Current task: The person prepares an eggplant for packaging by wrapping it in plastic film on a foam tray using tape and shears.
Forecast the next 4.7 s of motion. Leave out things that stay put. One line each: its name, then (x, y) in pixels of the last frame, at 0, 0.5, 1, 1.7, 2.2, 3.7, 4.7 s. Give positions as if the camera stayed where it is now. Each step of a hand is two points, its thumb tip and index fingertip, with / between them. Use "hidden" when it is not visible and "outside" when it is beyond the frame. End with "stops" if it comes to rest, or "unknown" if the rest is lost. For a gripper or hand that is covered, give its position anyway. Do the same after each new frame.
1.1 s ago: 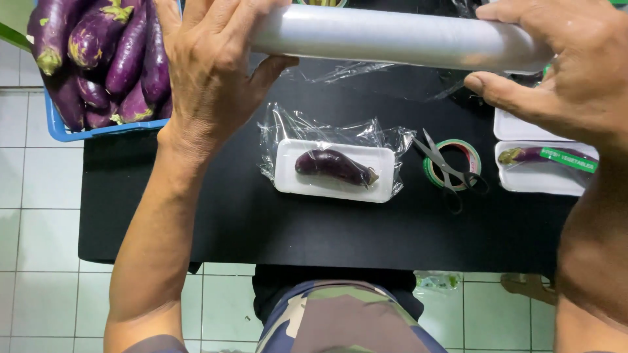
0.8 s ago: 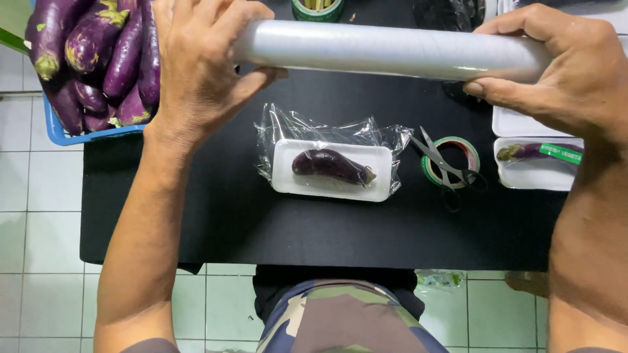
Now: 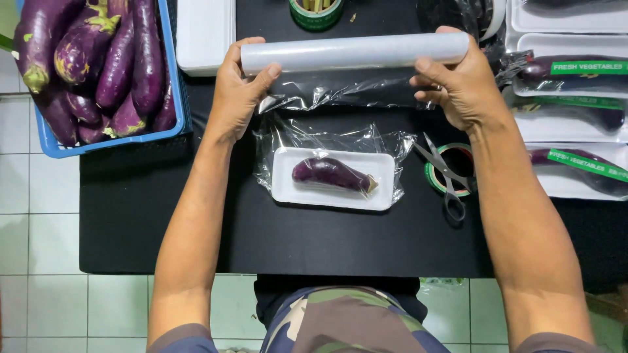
roll of clear plastic film: (354, 53) (344, 44) (340, 40) (342, 42) (342, 43) (347, 32) (341, 36)
left hand: (278, 67)/(262, 42) (281, 57)/(262, 34) (278, 48)/(256, 24) (277, 61)/(262, 22) (273, 68)/(278, 33) (263, 56)/(272, 20) (247, 139)/(242, 117)
right hand: (417, 60)/(440, 34) (397, 61)/(422, 29) (386, 56)/(420, 27) (392, 69)/(436, 21) (393, 73)/(421, 27) (396, 63)/(421, 20) (433, 184)/(468, 159)

